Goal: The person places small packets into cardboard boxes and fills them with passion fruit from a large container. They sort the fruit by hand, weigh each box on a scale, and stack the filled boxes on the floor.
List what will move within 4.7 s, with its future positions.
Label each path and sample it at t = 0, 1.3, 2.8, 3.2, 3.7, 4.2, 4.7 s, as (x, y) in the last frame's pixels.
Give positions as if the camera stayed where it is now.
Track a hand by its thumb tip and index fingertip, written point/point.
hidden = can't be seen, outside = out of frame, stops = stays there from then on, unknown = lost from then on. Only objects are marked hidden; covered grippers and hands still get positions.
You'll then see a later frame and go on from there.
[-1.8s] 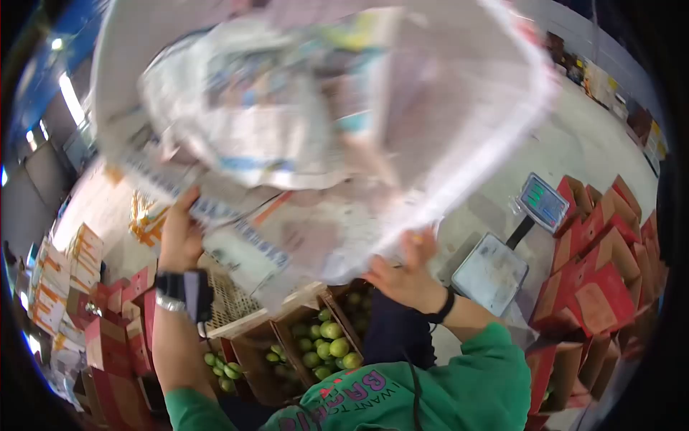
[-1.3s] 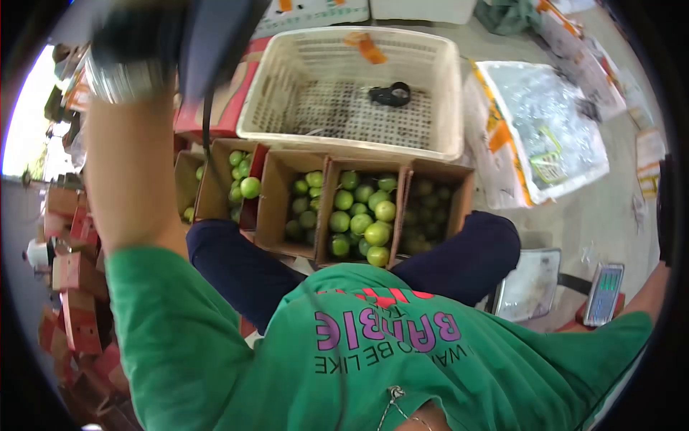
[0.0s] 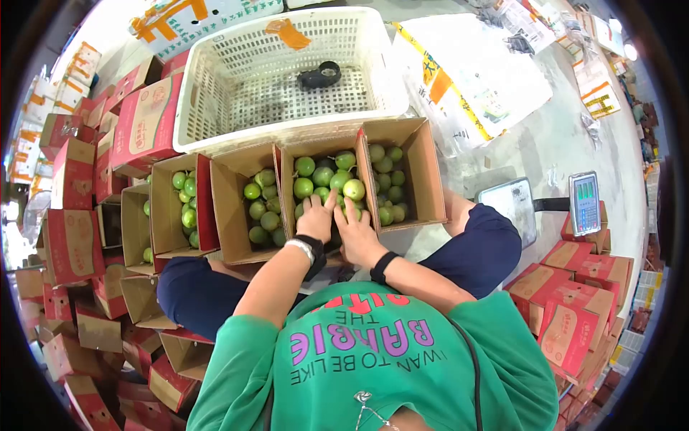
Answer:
red cardboard box of green passion fruit: (326, 189) (326, 189) (311, 245) (531, 187) (526, 225) (523, 220) (523, 220)
red cardboard box of dark passion fruit: (249, 203) (249, 203) (249, 203) (249, 203) (264, 205) (279, 207) (291, 204)
pale yellow-green passion fruit: (353, 190) (339, 211) hidden hidden hidden hidden hidden
left hand: (324, 222)/(332, 191) (333, 231)/(333, 227) (307, 321)/(314, 319) (556, 294)/(547, 272) (543, 190)/(534, 185) (289, 181)/(255, 160) (314, 211)/(317, 205)
right hand: (347, 246)/(336, 209) (333, 220)/(347, 206) (347, 184)/(345, 177) (608, 246)/(610, 232) (558, 261)/(559, 262) (540, 225)/(549, 210) (529, 224)/(535, 208)

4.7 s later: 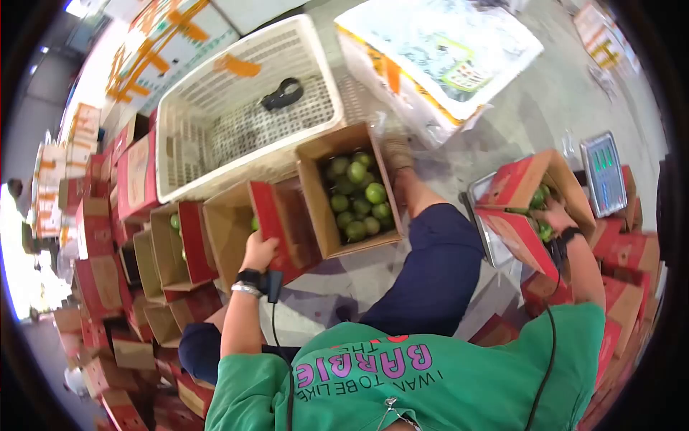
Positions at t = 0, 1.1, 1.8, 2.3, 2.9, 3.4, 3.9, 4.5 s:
red cardboard box of dark passion fruit: (262, 232) (291, 222) stops
handful of green passion fruit: hidden hidden hidden hidden (540, 215) (592, 194) (326, 278) (338, 194)
handful of green passion fruit: hidden hidden hidden hidden (558, 210) (618, 199) (419, 277) (406, 238)
left hand: (277, 238)/(281, 231) (257, 264)/(242, 259) (228, 207)/(228, 208) (543, 218)/(560, 203) (553, 228)/(543, 199) (598, 191)/(588, 176) (288, 265)/(333, 245) (330, 175)/(342, 176)
right hand: (535, 215)/(542, 194) (472, 201)/(469, 187) (550, 209)/(559, 201) (534, 209)/(541, 188) (559, 212)/(551, 205) (618, 200)/(613, 190) (444, 268)/(430, 251) (402, 245)/(429, 223)

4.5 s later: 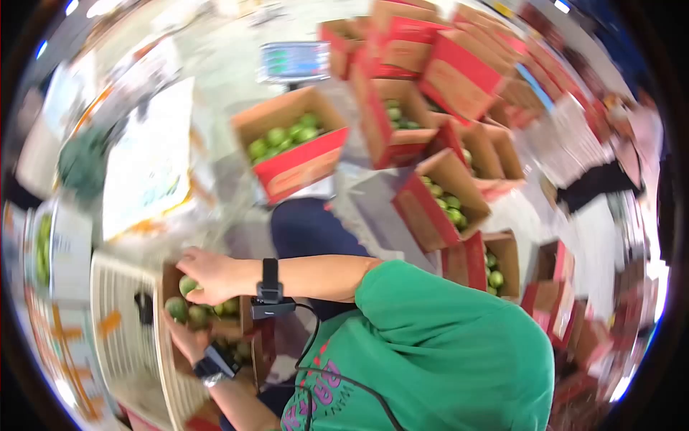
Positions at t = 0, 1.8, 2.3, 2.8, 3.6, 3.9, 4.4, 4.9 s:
red cardboard box of passion fruit: (210, 304) (210, 304) (214, 296) (223, 237) (289, 150) stops
red cardboard box of dark passion fruit: (231, 361) (231, 361) (231, 361) (231, 361) (227, 345) (239, 324) stops
red cardboard box of bright green passion fruit: outside outside outside outside outside outside outside (244, 385)
left hand: (168, 310)/(178, 303) (276, 367)/(273, 365) (228, 319)/(252, 305) (249, 287)/(255, 281) (267, 327)/(260, 327) (222, 379)/(217, 383) (239, 430)/(241, 430) (262, 390)/(258, 384)
right hand: (191, 291)/(189, 268) (535, 138)/(537, 132) (184, 257)/(199, 242) (245, 214)/(242, 218) (276, 126)/(286, 132) (212, 310)/(219, 307) (226, 345)/(225, 343) (236, 314)/(235, 309)

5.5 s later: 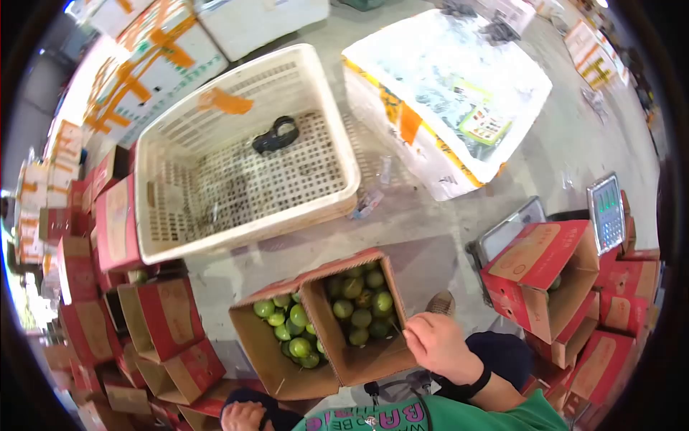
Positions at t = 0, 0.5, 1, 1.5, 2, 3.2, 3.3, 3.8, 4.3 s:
cream perforated plastic crate: (245, 156) (245, 156) (245, 156) (245, 156) (245, 156) (227, 161) (231, 165) (257, 155) (269, 141)
white foam box full of passion fruit: (264, 22) (264, 22) (264, 22) (264, 22) (264, 22) (274, 2) (276, 2) (275, 1) (270, 6)
left hand: (269, 423)/(263, 410) outside unknown
right hand: (408, 332)/(410, 328) (495, 386)/(489, 380) unknown

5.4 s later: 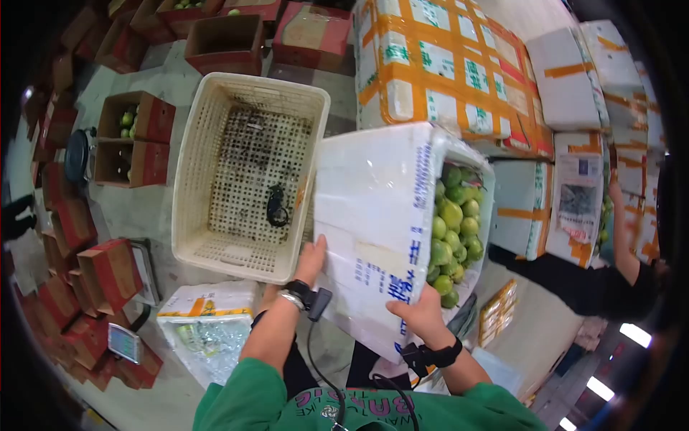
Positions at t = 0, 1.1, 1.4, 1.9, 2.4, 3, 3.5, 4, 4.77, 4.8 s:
white foam box full of passion fruit: (409, 237) (386, 229) (380, 223) (331, 214) (265, 191) (265, 197) (268, 180) (261, 198) stops
left hand: (320, 237)/(319, 246) (325, 254)/(305, 237) (308, 253)/(293, 234) (203, 209)/(199, 195) (161, 200)/(154, 184) (196, 412)/(193, 405) (133, 357)/(135, 351) (73, 323)/(73, 314) (27, 229)/(31, 228) (27, 223)/(31, 223)
right hand: (391, 304)/(394, 285) (448, 241)/(449, 239) (453, 249)/(453, 242) (473, 278)/(475, 263) (401, 245)/(405, 237) (389, 234)/(393, 232) (363, 260)/(408, 258) (208, 246)/(232, 236) (51, 233)/(64, 220) (49, 224)/(62, 216)

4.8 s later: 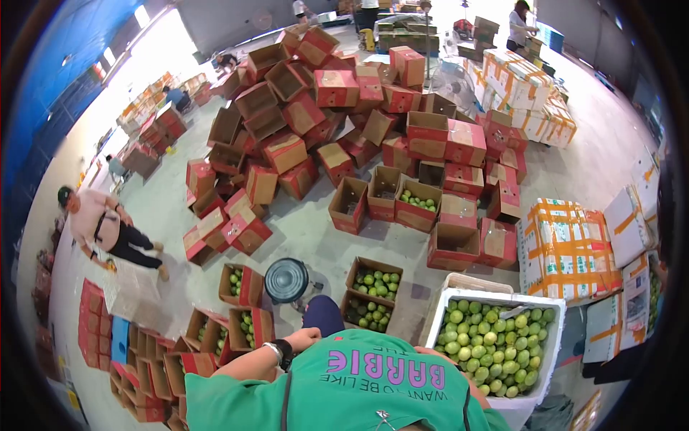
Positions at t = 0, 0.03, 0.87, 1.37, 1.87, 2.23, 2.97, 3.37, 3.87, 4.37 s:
cream perforated plastic crate: (463, 289) (463, 289) (463, 289) (463, 289) (423, 300) (395, 306) (399, 326) stops
white foam box full of passion fruit: (495, 350) (495, 350) (495, 350) (446, 367) (441, 348) (436, 332) (453, 339) stops
yellow-green passion fruit: hidden hidden hidden hidden hidden hidden hidden (407, 347) (297, 390) (344, 327)
left hand: (321, 342)/(319, 342) (322, 338)/(321, 338) (309, 257)/(304, 257) (438, 292)/(445, 296) unknown
right hand: (413, 358)/(407, 352) (412, 353)/(405, 349) (322, 332)/(323, 331) (431, 346)/(441, 348) unknown

